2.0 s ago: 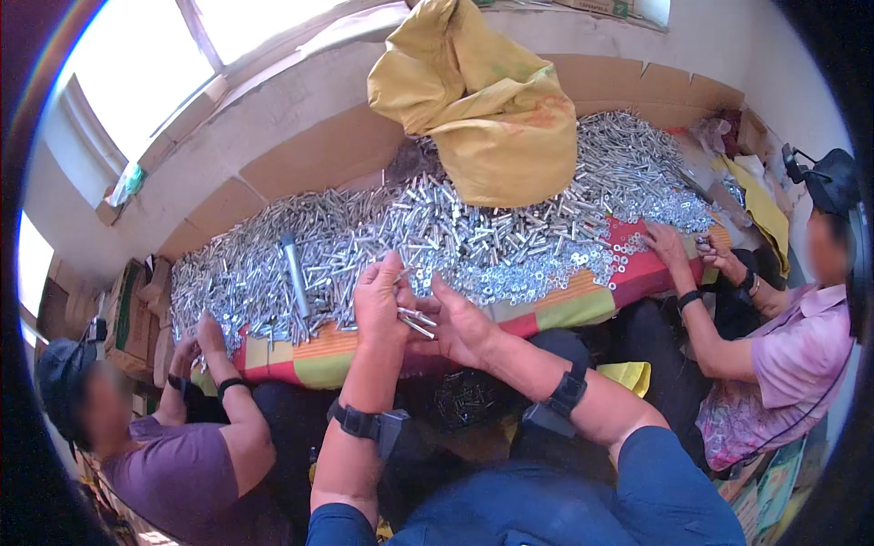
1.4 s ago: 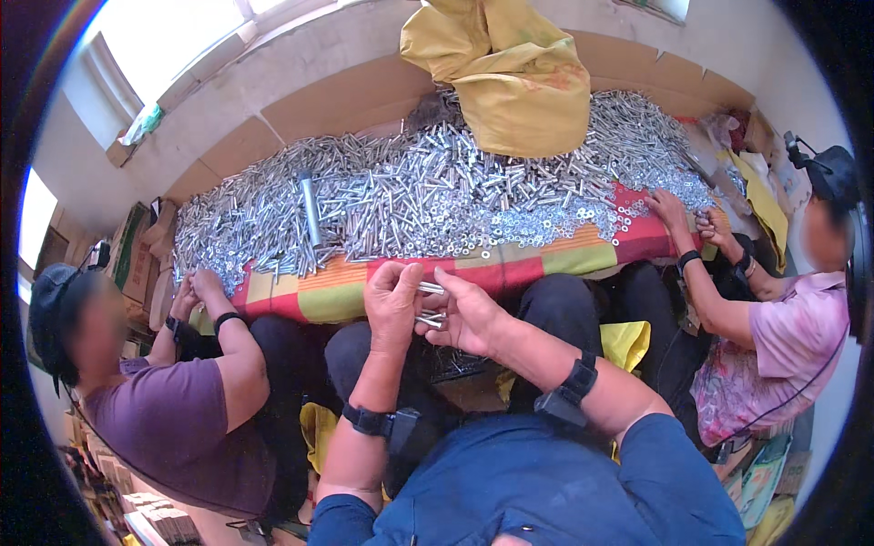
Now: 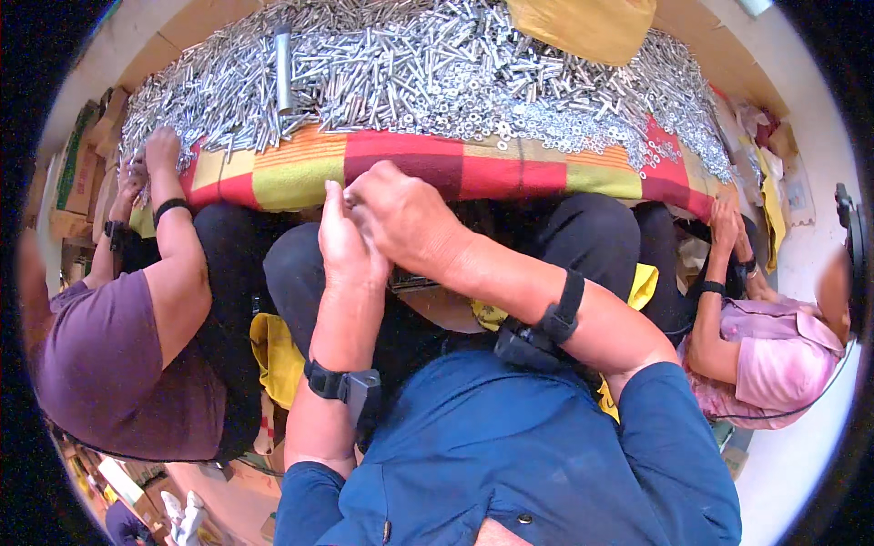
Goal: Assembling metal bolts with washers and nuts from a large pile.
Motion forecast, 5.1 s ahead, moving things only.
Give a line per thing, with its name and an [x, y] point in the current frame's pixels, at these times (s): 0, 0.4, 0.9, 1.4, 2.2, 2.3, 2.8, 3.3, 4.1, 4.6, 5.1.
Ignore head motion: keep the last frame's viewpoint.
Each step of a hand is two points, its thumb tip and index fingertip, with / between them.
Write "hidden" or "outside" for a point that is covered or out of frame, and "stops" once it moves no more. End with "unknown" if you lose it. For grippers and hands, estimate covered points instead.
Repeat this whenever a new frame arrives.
bunch of steel bolts: hidden [330, 242] [297, 233] [294, 231] [322, 240] [335, 240] [413, 250] [408, 249] [419, 223] [410, 221] [415, 230]
steel bolt: hidden hidden hidden hidden [437, 265] [422, 261] [416, 203] [422, 201] [448, 203] [444, 201] [455, 216]
metal anchor sleeve: hidden hidden hidden hidden hidden hidden hidden hidden [507, 129] [470, 180] [473, 199]
left hand: [328, 184]/[369, 173] [310, 203]/[328, 207] [275, 202]/[298, 204] [273, 206]/[294, 205] [310, 199]/[330, 201] [328, 197]/[346, 202] [416, 205]/[434, 226] [423, 213]/[421, 222] [443, 218]/[443, 225] [437, 215]/[440, 222] [447, 228]/[447, 235]
right hand: [364, 210]/[364, 201] [397, 218]/[392, 212] [445, 253]/[434, 242] [410, 271]/[406, 267] [428, 252]/[431, 261] [421, 249]/[422, 250] [432, 226]/[433, 216] [539, 125]/[533, 121] [510, 131]/[497, 123] [484, 181]/[475, 178] [489, 196]/[481, 193]

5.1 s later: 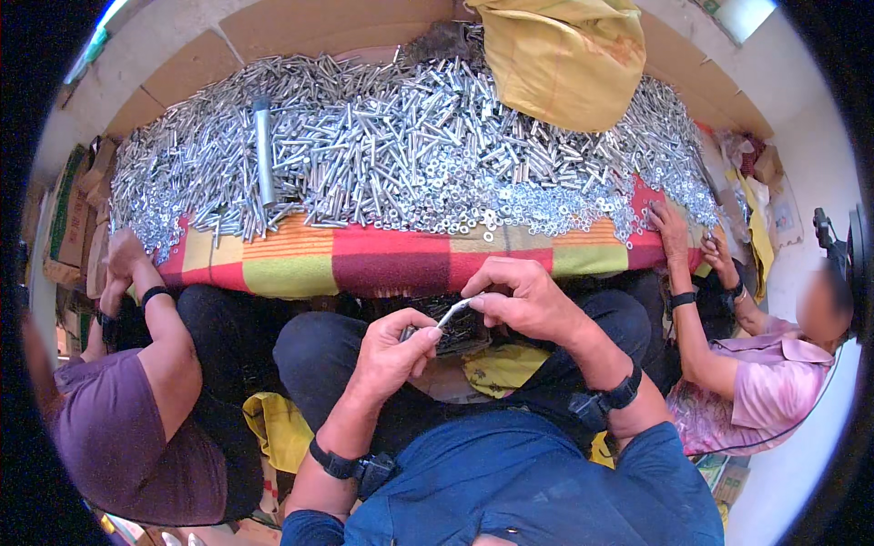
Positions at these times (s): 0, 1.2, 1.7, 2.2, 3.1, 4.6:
bunch of steel bolts: [407, 333] hidden hidden hidden hidden [390, 341]
steel bolt: [445, 318] [431, 311] [429, 311] [423, 307] [423, 307] [413, 303]
metal anchor sleeve: [462, 304] [432, 310] [430, 310] [425, 306] [423, 307] [413, 303]
left hand: [438, 330]/[438, 335] [409, 308]/[412, 328] [405, 311]/[408, 329] [400, 307]/[405, 327] [405, 309]/[404, 326] [389, 298]/[398, 318]
right hand: [477, 302]/[469, 298] [508, 225]/[512, 220] [502, 230]/[503, 225] [498, 238]/[497, 234] [444, 291]/[439, 292] [436, 295]/[432, 287]

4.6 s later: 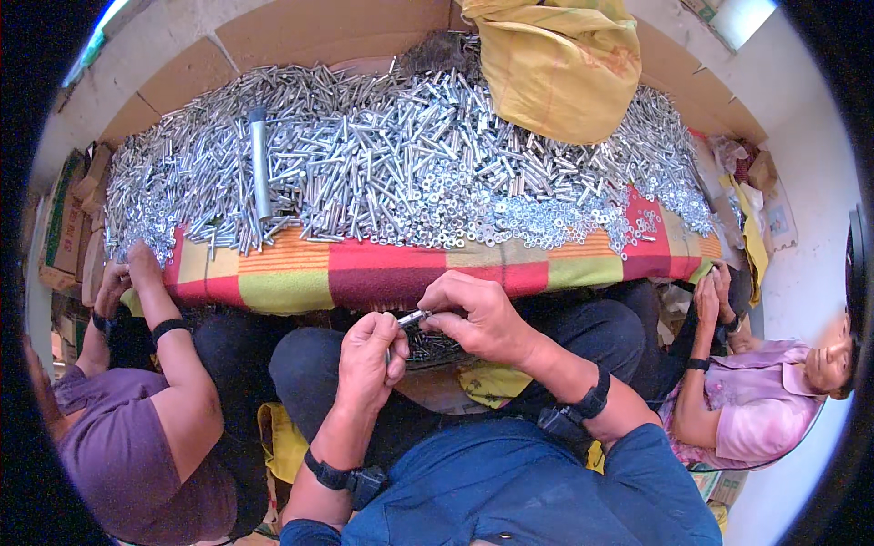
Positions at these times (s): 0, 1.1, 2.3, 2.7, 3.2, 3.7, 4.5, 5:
bunch of steel bolts: [388, 355] hidden [393, 357] [392, 352] [390, 354] [398, 360] [403, 373] [410, 364]
metal anchor sleeve: hidden hidden hidden [458, 256] [419, 321] [419, 323] [428, 327] [433, 330]
left hand: [386, 313]/[395, 333] [394, 320]/[397, 337] [386, 314]/[408, 327] [371, 308]/[408, 323] [367, 308]/[407, 322] [377, 309]/[417, 327] [392, 310]/[424, 338] [408, 326]/[423, 353]
right hand: [433, 310]/[429, 303] [425, 319]/[436, 313] [514, 189]/[521, 182] [467, 261]/[455, 247] [425, 324]/[420, 320] [423, 324]/[417, 324] [416, 363]/[413, 365] [432, 332]/[428, 331]

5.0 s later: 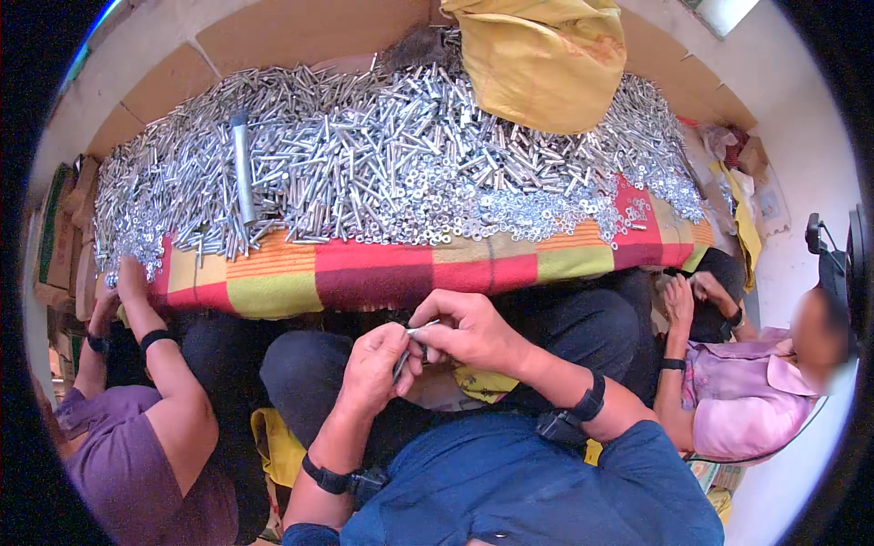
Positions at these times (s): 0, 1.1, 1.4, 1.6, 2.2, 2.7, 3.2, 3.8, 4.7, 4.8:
bunch of steel bolts: [402, 363] [392, 359] [391, 360] [388, 360] stops
metal anchor sleeve: [423, 328] [413, 324] [412, 323] [408, 321] [403, 320] stops
steel bolt: [411, 332] [415, 322] [414, 323] [409, 321] [404, 319] stops
right hand: [422, 330]/[418, 329] [493, 238]/[494, 232] [496, 242]/[502, 237] [481, 250]/[484, 243] [418, 304]/[411, 303] [417, 300]/[410, 300] [420, 326]/[414, 318] [442, 244]/[453, 239] [413, 316]/[412, 305] [414, 318]/[413, 308]

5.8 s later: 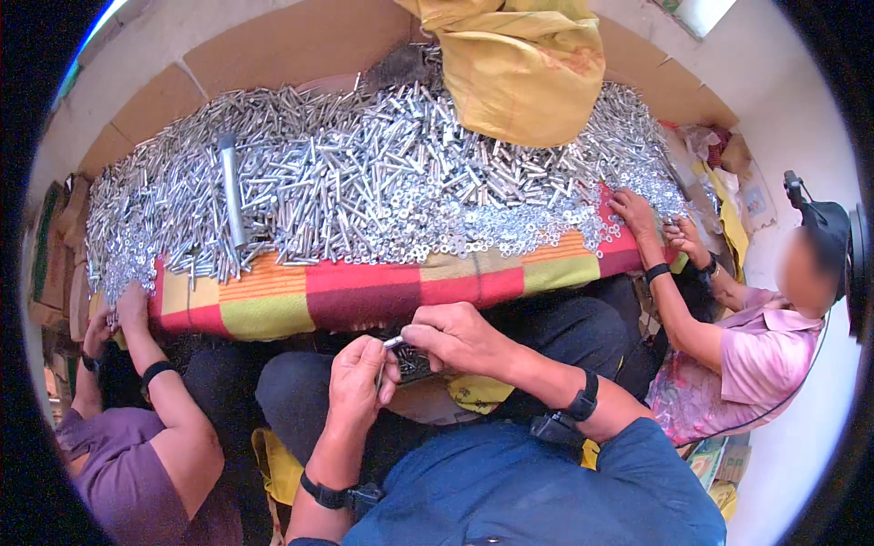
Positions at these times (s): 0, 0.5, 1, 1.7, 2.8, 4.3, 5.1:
metal anchor sleeve: hidden hidden hidden hidden [399, 341] hidden [418, 342]
left hand: [375, 339]/[390, 360] [377, 337]/[399, 354] [372, 336]/[397, 351] [365, 334]/[389, 347] [361, 329]/[388, 341] [358, 327]/[369, 328] [393, 343]/[401, 364]
right hand: [408, 337]/[415, 343] [496, 205]/[504, 199] [505, 195]/[508, 191] [500, 208]/[504, 205] [400, 344]/[394, 332] [389, 392]/[396, 392] [415, 343]/[417, 340]

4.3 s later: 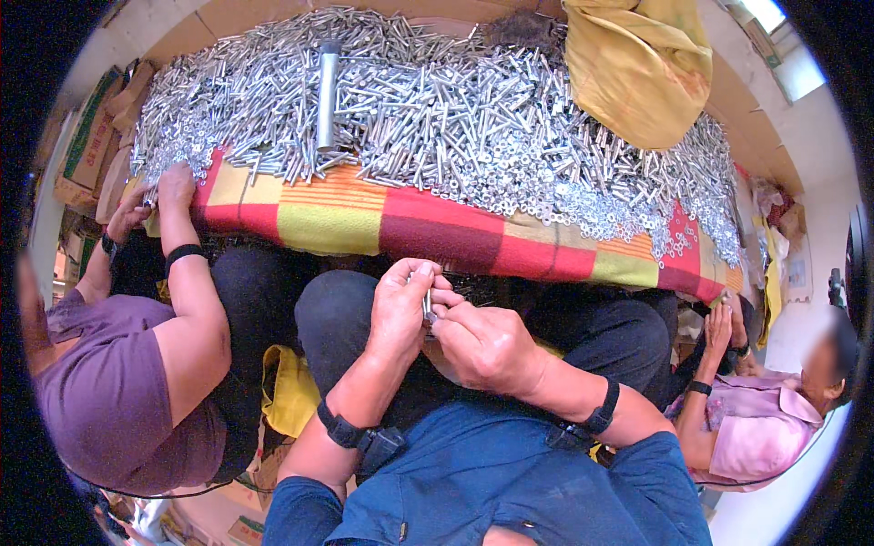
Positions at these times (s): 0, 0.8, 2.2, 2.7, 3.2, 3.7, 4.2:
metal anchor sleeve: hidden [489, 292] [479, 288] [476, 288] [474, 285] [470, 282] [465, 280]
steel bolt: hidden [469, 297] [477, 289] [476, 288] [474, 285] [469, 284] [465, 280]
left hand: [426, 263]/[436, 267] [461, 287]/[461, 311] [458, 288]/[455, 306] [457, 288]/[454, 306] [453, 285]/[452, 303] [452, 282]/[452, 300] [448, 279]/[449, 296]
right hand: [447, 335]/[455, 337] [487, 292]/[487, 290] [576, 224]/[578, 222] [561, 220]/[562, 217] [541, 237]/[543, 232] [494, 272]/[494, 270] [493, 268]/[485, 267]

